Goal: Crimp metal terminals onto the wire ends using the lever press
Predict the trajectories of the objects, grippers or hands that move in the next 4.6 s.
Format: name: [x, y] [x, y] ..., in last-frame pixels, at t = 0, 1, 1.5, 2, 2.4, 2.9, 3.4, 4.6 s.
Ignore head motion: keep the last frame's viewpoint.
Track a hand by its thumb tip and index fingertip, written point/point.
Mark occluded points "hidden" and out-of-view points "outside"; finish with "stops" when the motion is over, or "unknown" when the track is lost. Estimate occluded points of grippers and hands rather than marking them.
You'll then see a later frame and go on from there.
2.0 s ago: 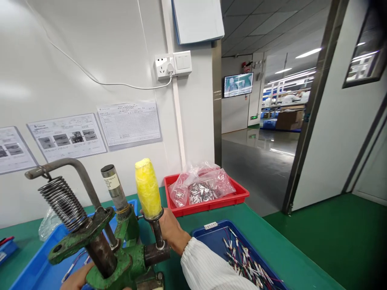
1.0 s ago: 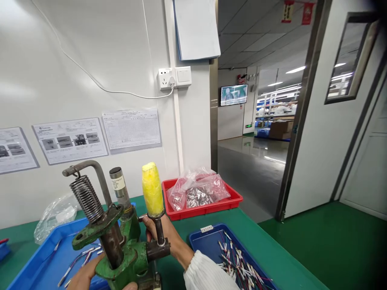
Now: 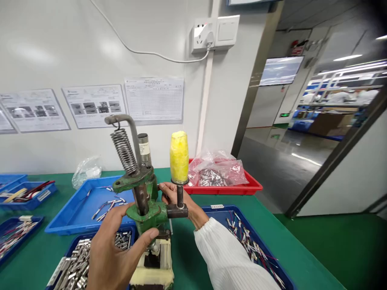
left hand: [150, 224]/[136, 205] [94, 276]/[99, 258] [103, 272]/[108, 256] [112, 214]/[118, 204] [137, 179]/[143, 175] [123, 193]/[131, 187] [138, 228]/[136, 211] [144, 231]/[137, 212]

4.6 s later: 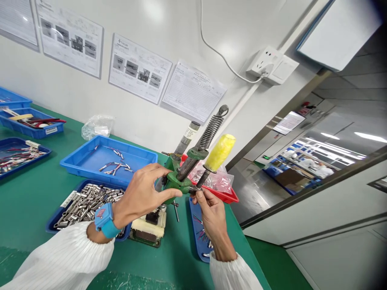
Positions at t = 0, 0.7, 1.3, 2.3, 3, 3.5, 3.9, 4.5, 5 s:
left hand: [179, 191]/[172, 177] [179, 189]/[173, 178] [155, 200]/[153, 188] [158, 206]/[156, 204] [158, 205]/[155, 203] [158, 205]/[156, 203] [157, 205]/[156, 203] [159, 207]/[157, 204] [153, 210]/[149, 204]
right hand: [195, 190]/[190, 190] [195, 190]/[191, 194] [197, 189]/[193, 194] [199, 191]/[193, 192] [200, 190]/[194, 193] [200, 191]/[194, 192] [199, 192]/[192, 191] [199, 193]/[191, 190] [212, 219]/[208, 216]

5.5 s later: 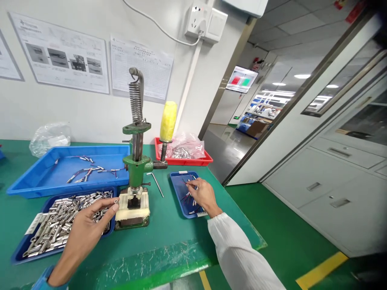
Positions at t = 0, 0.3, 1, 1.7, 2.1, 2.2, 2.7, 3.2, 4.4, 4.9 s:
small metal terminal sleeve: [117, 202] [120, 200] [119, 202] [118, 203] [117, 201] [116, 200] [118, 194] [129, 191] [133, 192] [134, 194]
short wire piece with white end: hidden [193, 181] [192, 180] [153, 203] [132, 197] [132, 197] [134, 199] stops
left hand: [119, 206]/[118, 202] [121, 205]/[119, 202] [121, 206]/[119, 202] [121, 204]/[120, 203] [119, 203]/[112, 203] [118, 202]/[112, 201] [119, 196]/[118, 191] [129, 192]/[128, 185] [132, 196]/[133, 184] [134, 195]/[135, 184]
right hand: [188, 185]/[185, 185] [192, 179]/[191, 182] [192, 178]/[192, 178] [156, 201]/[156, 201] [135, 200]/[134, 199] [134, 201]/[133, 201] [134, 200]/[138, 213] stops

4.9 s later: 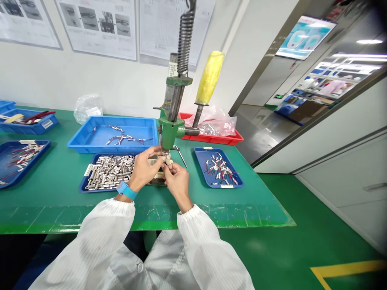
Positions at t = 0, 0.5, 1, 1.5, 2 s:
right hand: [163, 163]/[167, 174] [163, 166]/[168, 177] [165, 168]/[169, 178] [168, 169]/[173, 180] [178, 169]/[183, 180]

